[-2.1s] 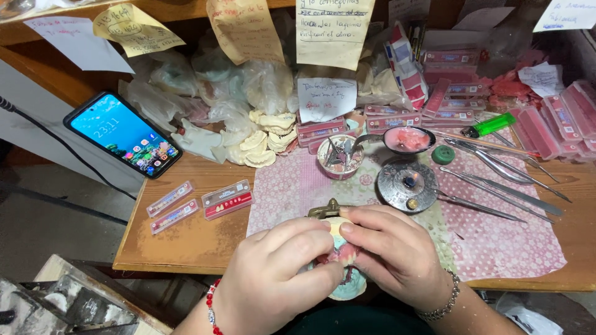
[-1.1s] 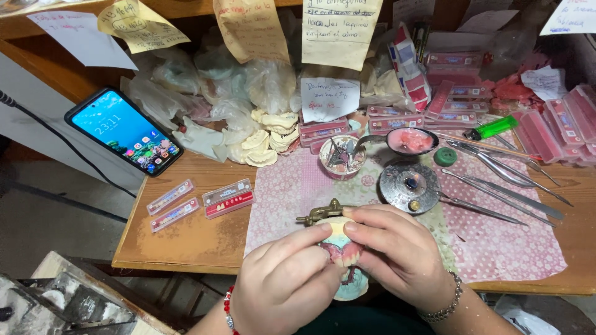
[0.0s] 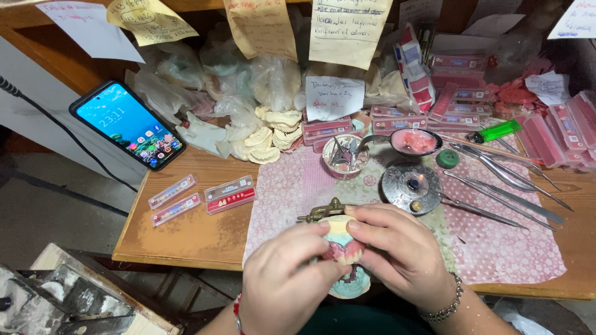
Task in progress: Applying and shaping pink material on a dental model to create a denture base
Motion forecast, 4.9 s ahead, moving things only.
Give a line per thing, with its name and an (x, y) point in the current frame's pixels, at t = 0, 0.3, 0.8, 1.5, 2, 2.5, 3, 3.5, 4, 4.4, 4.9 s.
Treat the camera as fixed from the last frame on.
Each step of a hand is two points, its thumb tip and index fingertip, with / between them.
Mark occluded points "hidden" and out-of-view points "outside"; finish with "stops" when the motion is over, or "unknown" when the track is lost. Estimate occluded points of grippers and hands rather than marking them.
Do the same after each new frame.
left hand: (350, 265)/(341, 265) (341, 264)/(339, 267) (343, 259)/(337, 265) (345, 261)/(342, 270) (337, 263)/(341, 267) (344, 259)/(343, 264) (347, 258)/(340, 265) (341, 260)/(336, 262) stops

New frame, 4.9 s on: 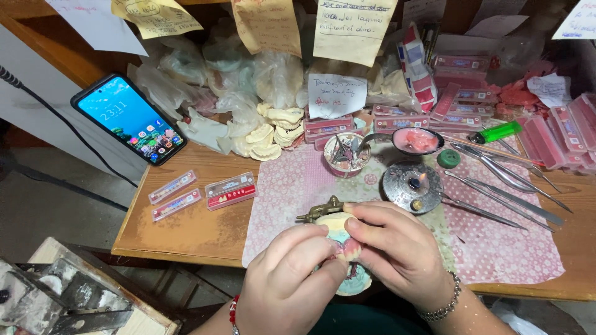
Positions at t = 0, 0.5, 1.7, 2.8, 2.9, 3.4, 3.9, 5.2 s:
dental model on a brass articulator: (344, 248) (343, 248) (344, 234) (347, 230) (347, 229) (346, 229) (342, 227) (343, 234)
plastic alcohol torch bottle: hidden hidden outside (409, 248) (408, 247) (409, 250) outside outside
left hand: (340, 256)/(344, 259) (338, 253)/(341, 248) (347, 228)/(348, 190) (341, 222)/(365, 188) (342, 220)/(364, 188) (344, 220)/(363, 187) (342, 219)/(351, 186) (327, 228)/(344, 197)
right hand: (354, 249)/(349, 228) (354, 247)/(351, 226) (402, 241)/(399, 215) (393, 272)/(413, 216) (393, 268)/(411, 216) (400, 268)/(412, 221) outside (354, 281)/(366, 210)

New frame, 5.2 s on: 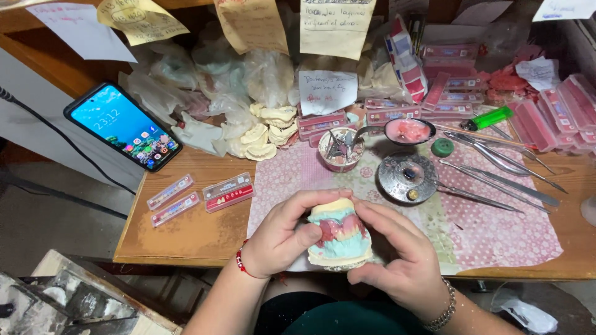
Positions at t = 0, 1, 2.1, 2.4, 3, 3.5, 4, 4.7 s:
dental model on a brass articulator: (338, 234) (337, 246) (340, 250) (340, 250) (340, 249) (340, 249) (350, 244) (342, 230)
left hand: (321, 229)/(337, 196) (336, 264)/(333, 208) (334, 261)/(326, 215) (334, 261)/(326, 215) (330, 264)/(330, 213) (337, 269)/(331, 211) (332, 250)/(338, 205) (336, 234)/(323, 181)
right hand: (352, 281)/(360, 209) (348, 289)/(357, 224) (349, 294)/(358, 228) (347, 294)/(358, 229) (349, 293)/(359, 227) (351, 292)/(359, 224) (373, 273)/(363, 212) (471, 214)/(478, 206)

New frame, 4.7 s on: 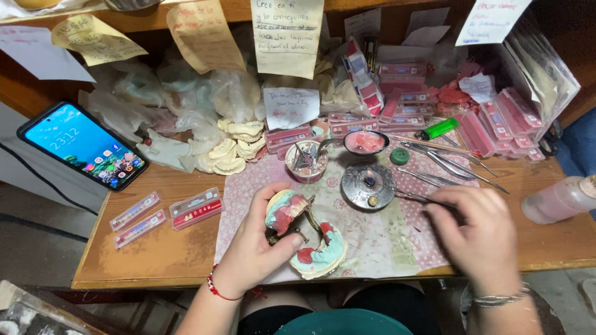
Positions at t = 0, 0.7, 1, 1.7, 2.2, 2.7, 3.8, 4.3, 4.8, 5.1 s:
dental model on a brass articulator: (305, 233) (317, 228) (327, 222) (326, 226) (326, 224) (323, 223) stops
metal wax knife: (430, 200) (438, 203) (433, 200) (423, 198) (417, 221) (384, 246) (371, 243) (370, 243) (364, 242) (356, 243)
left hand: (299, 237)/(286, 187) (314, 218)/(313, 188) (337, 221)/(327, 187) (323, 219)/(323, 190) (322, 215)/(323, 187) (320, 216)/(323, 186) (317, 217)/(321, 190) (319, 218)/(321, 190) (318, 217)/(320, 190) (316, 212)/(319, 191)
right hand: (423, 211)/(429, 203) (417, 198)/(411, 188) (422, 192)/(412, 189) (421, 193)/(408, 189) (400, 216)/(390, 204) (351, 234)/(371, 239) (347, 235)/(365, 241) (344, 234)/(361, 241) (339, 232)/(357, 241) (332, 231)/(350, 235)

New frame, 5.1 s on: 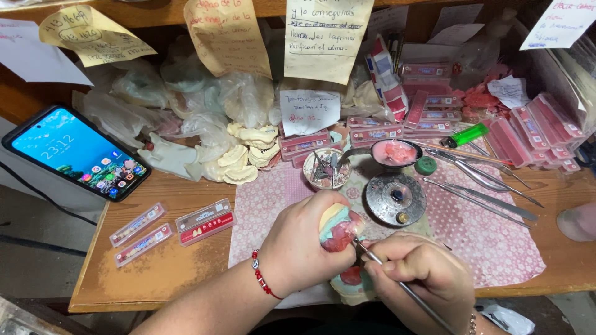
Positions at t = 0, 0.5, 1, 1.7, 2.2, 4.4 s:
dental model on a brass articulator: (346, 251) (346, 251) (351, 249) (348, 248) (344, 245) (326, 240)
metal wax knife: (404, 287) (390, 289) (399, 272) (368, 272) (471, 156) hidden
left hand: (343, 237)/(346, 212) (354, 245)/(348, 209) (356, 243)/(346, 209) (350, 249)/(342, 209) (337, 237)/(351, 204) (170, 245)/(180, 237)
right hand: (369, 266)/(393, 273) (365, 273)/(377, 281) (365, 271)/(367, 255) (353, 258)/(347, 258) (421, 140)/(457, 125) outside/(296, 316)

